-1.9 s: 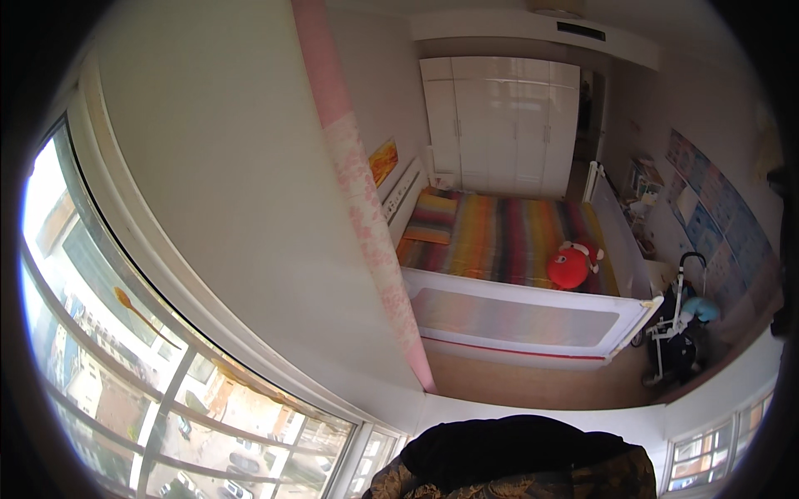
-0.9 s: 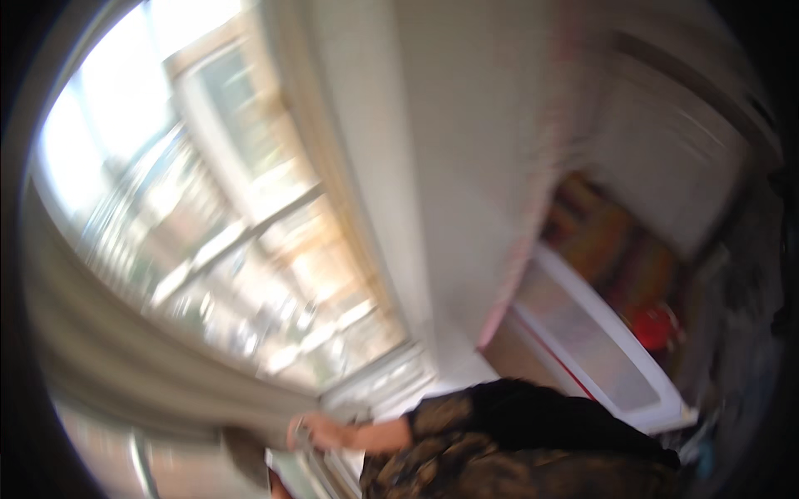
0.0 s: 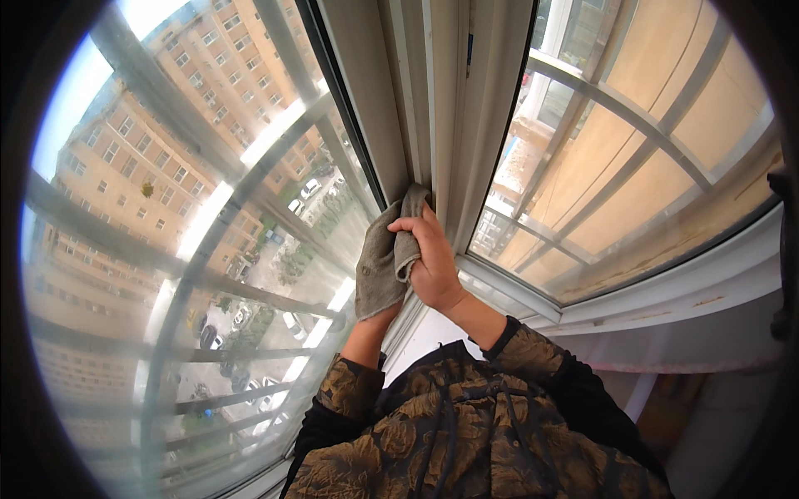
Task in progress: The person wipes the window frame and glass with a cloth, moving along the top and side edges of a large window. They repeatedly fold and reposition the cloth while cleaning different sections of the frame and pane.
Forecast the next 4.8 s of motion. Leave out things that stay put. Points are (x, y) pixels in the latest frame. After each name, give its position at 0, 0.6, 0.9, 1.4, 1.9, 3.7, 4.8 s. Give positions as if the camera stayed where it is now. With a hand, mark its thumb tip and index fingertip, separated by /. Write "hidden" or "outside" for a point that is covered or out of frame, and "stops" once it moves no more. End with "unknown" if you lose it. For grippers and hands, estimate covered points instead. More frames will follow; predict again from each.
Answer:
gray cleaning cloth: (385, 253) (389, 229) (345, 159) (284, 97) outside hidden hidden
left hand: (412, 247)/(396, 215) (420, 219)/(402, 182) (396, 162)/(350, 91) (340, 97)/(289, 42) (278, 7)/outside (351, 465)/(317, 453) outside
right hand: (407, 244)/(399, 231) (417, 225)/(409, 210) (389, 175)/(374, 133) (314, 16)/outside unknown

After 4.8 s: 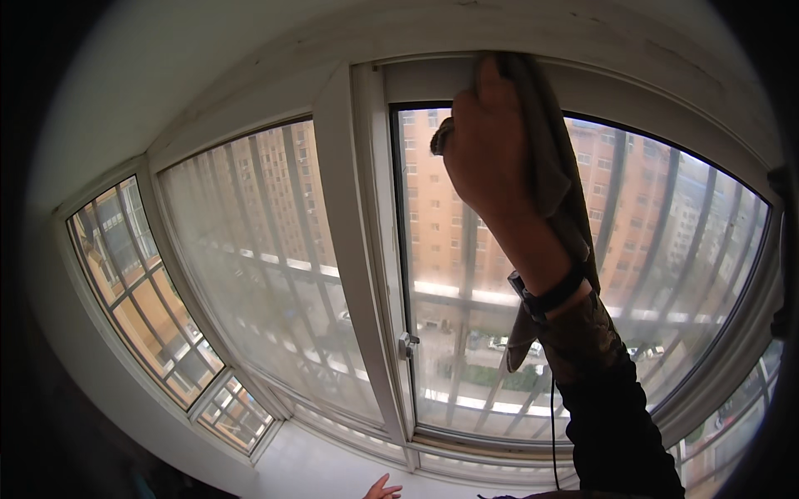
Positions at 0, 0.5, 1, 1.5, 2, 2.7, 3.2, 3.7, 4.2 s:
gray cleaning cloth: (556, 181) (482, 170) (462, 252) (704, 296) (776, 270) (765, 310) (761, 296) (754, 344) (680, 437)
left hand: (391, 493)/(387, 474) outside/(374, 487) outside/(412, 487) (484, 497)/(488, 484) outside/(504, 496) outside/(496, 497) outside/(476, 493) outside (566, 498)/(578, 471)
right hand: (456, 118)/(461, 118) (377, 131)/(382, 103) (418, 133)/(407, 89) (689, 168)/(694, 139) (763, 206)/(765, 199) (772, 210)/(773, 204) (773, 205)/(774, 198) (778, 225)/(778, 224) (691, 430)/(689, 430)

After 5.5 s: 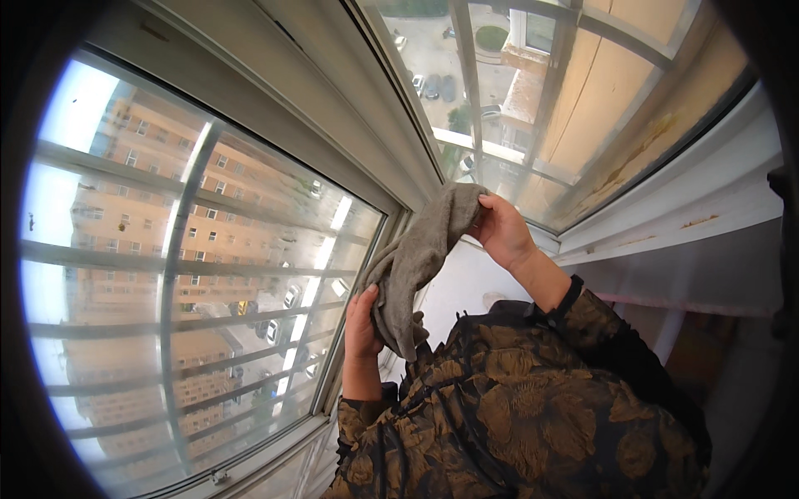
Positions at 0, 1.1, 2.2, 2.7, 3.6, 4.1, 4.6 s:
gray cleaning cloth: (416, 256) (374, 221) (174, 43) (178, 17) (205, 15) outside (331, 115)
left hand: (371, 287)/(388, 275) (354, 227)/(360, 212) (102, 60)/(142, 20) (115, 28)/outside (122, 13)/outside unknown
right hand: (480, 198)/(461, 192) (381, 139)/(372, 121) unknown

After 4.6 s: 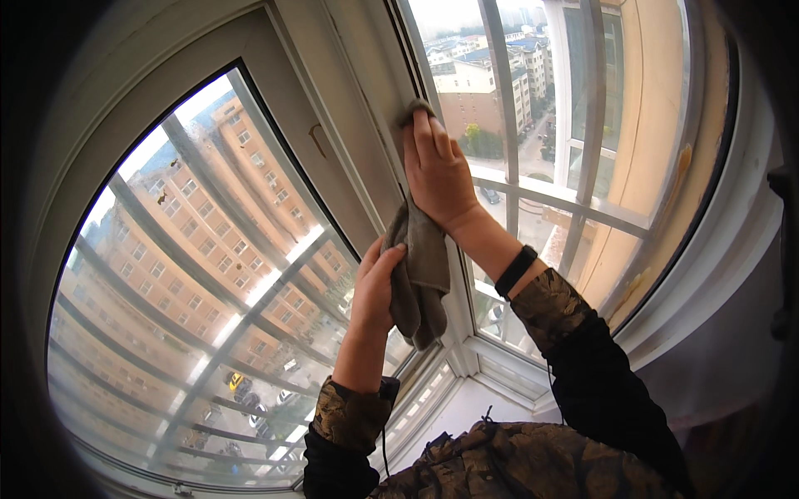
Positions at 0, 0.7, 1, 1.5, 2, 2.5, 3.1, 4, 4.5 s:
gray cleaning cloth: (419, 262) (400, 236) (408, 267) (433, 350) (432, 363) (420, 370) (447, 370) (436, 344) (457, 356)
left hand: (399, 246)/(406, 231) (366, 210)/(377, 196) (387, 251)/(393, 235) (420, 344)/(423, 337) (417, 357)/(419, 350) (406, 355)/(406, 345) (437, 364)/(437, 359) (422, 345)/(421, 329) (436, 375)/(436, 360)
right hand: (414, 157)/(412, 130) (402, 111)/(393, 90) (415, 160)/(410, 134) (447, 297)/(447, 281) (444, 314)/(452, 289) (431, 305)/(435, 280) (463, 330)/(464, 321) (459, 294)/(461, 276) (487, 325)/(481, 301)

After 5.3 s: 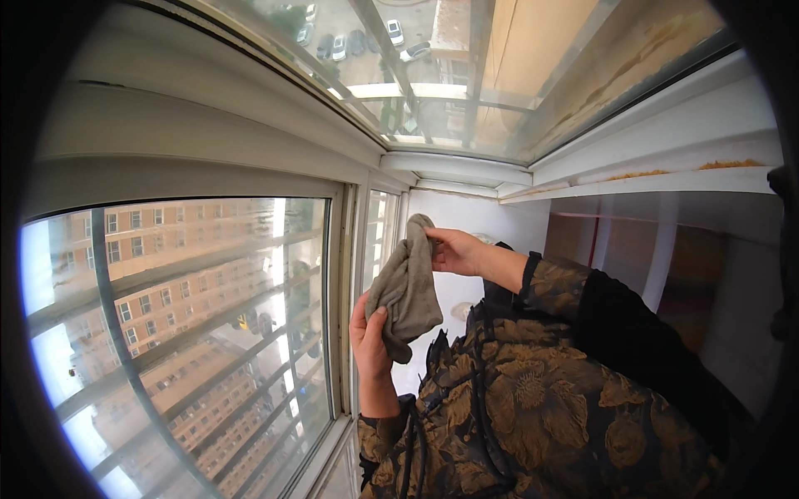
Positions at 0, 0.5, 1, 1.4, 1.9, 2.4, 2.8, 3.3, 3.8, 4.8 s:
gray cleaning cloth: (407, 287) (434, 240) (410, 216) (404, 222) (397, 241) (406, 279) (384, 276) (388, 271) (389, 277) (389, 318)
left hand: (380, 310)/(377, 288) (419, 264)/(418, 249) (398, 225)/(396, 216) (396, 235)/(395, 224) (391, 256)/(389, 246) (398, 284)/(396, 275) (383, 297)/(385, 286) (384, 282)/(386, 272) (382, 286)/(381, 275) (389, 318)/(390, 309)
right hand: (423, 228)/(417, 238) (433, 185)/(442, 169) (401, 168)/(399, 163) (387, 179)/(386, 171) (374, 195)/(369, 189) (368, 256)/(363, 252) (358, 234)/(362, 227) (353, 237)/(351, 231) (354, 243)/(352, 237) (351, 300)/(348, 298)

